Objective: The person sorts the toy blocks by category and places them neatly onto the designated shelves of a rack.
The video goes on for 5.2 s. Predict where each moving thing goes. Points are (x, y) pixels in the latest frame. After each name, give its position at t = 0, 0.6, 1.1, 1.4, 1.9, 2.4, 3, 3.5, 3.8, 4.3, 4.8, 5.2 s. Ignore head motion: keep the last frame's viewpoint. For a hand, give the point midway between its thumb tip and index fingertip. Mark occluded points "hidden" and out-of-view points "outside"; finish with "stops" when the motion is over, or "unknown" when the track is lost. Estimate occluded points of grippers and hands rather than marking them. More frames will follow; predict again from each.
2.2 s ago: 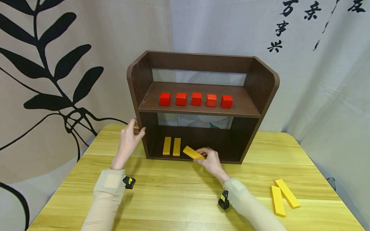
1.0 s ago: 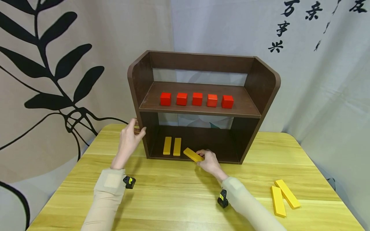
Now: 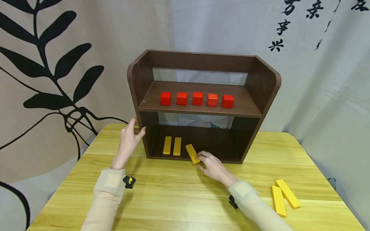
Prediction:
yellow rectangular block: (193, 154) (188, 151) (187, 150) stops
yellow rectangular block: (279, 201) (279, 201) (279, 201) (279, 201) (279, 201) (279, 201) (279, 201) (279, 201) (279, 201) (280, 201) (271, 194) (271, 192)
yellow rectangular block: (288, 194) (288, 194) (288, 194) (288, 194) (288, 194) (288, 194) (288, 194) (288, 194) (293, 199) stops
right hand: (192, 163) (186, 163) (185, 164) (185, 163) (187, 162) (207, 162) (244, 167) (262, 181) (262, 186) (270, 189) stops

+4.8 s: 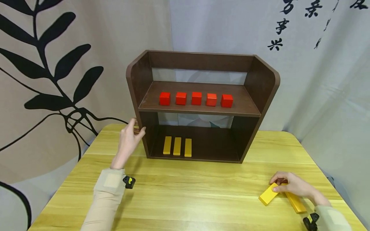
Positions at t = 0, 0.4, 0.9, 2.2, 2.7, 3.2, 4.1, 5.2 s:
yellow rectangular block: (270, 193) (270, 192) (260, 183) (228, 165) (219, 161) (212, 157) (203, 156) (202, 153)
right hand: (268, 186) (269, 188) (261, 184) (230, 167) (221, 163) (214, 160) (204, 159) (201, 165)

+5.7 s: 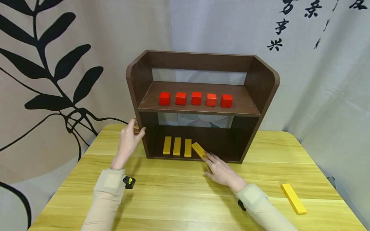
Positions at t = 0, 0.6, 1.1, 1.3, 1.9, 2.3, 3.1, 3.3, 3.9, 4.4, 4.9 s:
right hand: (199, 165) (194, 165) (194, 164) (193, 164) (192, 164) (191, 163) (213, 162) (228, 161) (268, 174) (280, 186) (278, 187)

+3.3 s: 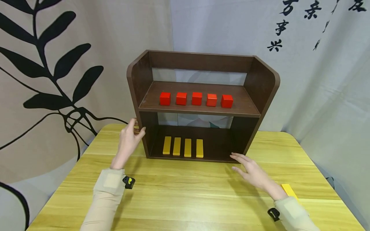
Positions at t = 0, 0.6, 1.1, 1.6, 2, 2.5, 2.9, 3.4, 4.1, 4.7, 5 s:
yellow rectangular block: (290, 192) (290, 192) (293, 199) (291, 198) (286, 192) (281, 190) (271, 186) (252, 177) (232, 166) (219, 157) (216, 155)
right hand: (228, 161) (268, 174) (280, 186) (277, 187) (277, 188) (278, 191) (267, 187) (249, 177) (230, 168) (217, 160) (214, 157)

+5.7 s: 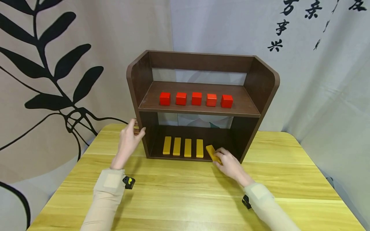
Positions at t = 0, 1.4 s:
right hand: (210, 159) (203, 163)

